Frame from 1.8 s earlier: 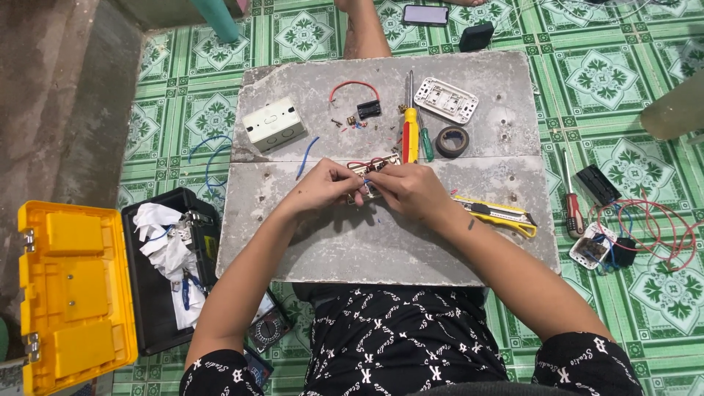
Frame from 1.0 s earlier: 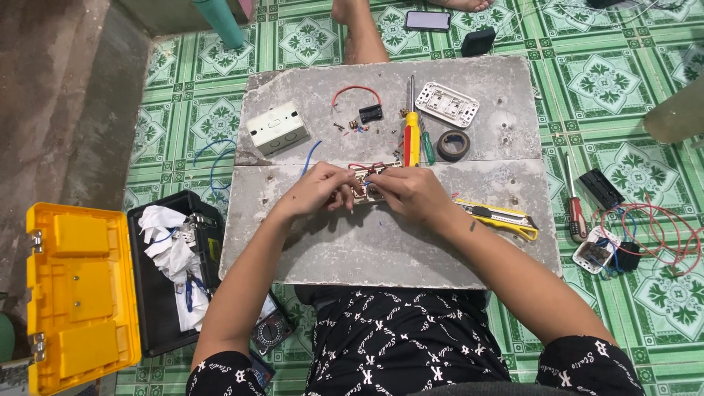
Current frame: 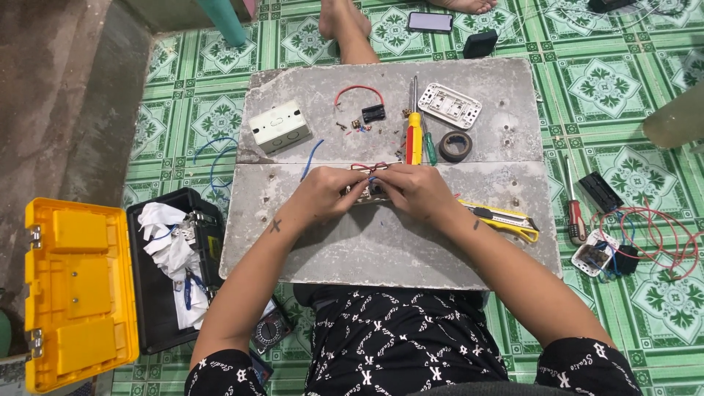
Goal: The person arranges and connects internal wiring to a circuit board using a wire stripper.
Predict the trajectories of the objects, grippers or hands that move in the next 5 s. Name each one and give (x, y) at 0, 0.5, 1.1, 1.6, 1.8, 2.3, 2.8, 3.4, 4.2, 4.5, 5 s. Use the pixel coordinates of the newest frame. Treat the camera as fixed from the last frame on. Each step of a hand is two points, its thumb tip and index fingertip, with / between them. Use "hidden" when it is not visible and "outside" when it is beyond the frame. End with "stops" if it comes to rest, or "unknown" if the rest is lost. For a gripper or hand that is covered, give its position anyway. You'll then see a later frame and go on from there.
short blue wire: (372, 180) (373, 181) (373, 181) (382, 180) (382, 175) (385, 177) (387, 175) (386, 180) (383, 184) stops
left hand: (362, 182)/(365, 181) (365, 182)/(369, 187) (364, 184)/(367, 180) (366, 182)/(370, 179) (362, 180)/(367, 176) (366, 182)/(372, 180) (369, 185)/(377, 180) (372, 192)/(379, 181) (369, 197)/(379, 183) stops
right hand: (379, 182)/(372, 173) (380, 183)/(372, 171) (385, 187)/(374, 172) (388, 185)/(376, 169) (388, 182)/(378, 156) (381, 183)/(377, 171) (381, 180)/(377, 173) (384, 185)/(376, 176) stops

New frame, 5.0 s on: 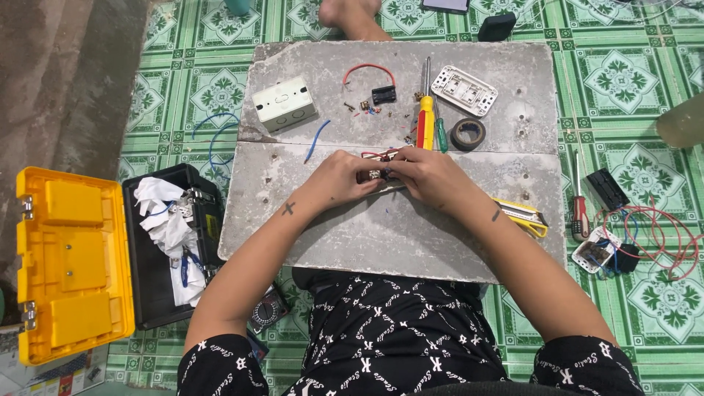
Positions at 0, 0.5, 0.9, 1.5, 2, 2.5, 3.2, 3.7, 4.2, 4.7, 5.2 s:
short blue wire: (388, 172) (389, 171) (390, 170) (395, 163) (395, 162) stops

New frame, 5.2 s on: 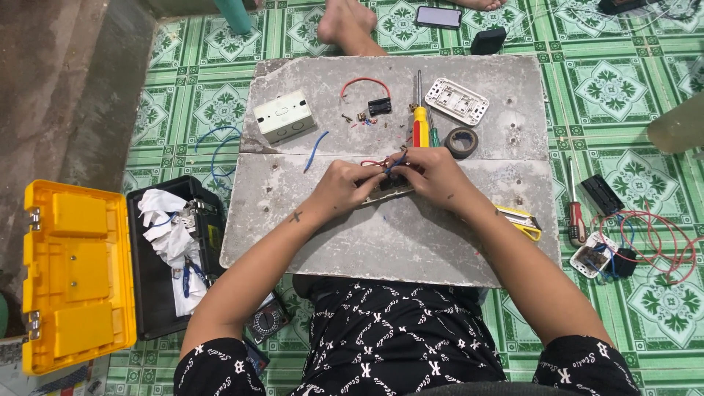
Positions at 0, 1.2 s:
short blue wire: (395, 164) (388, 176)

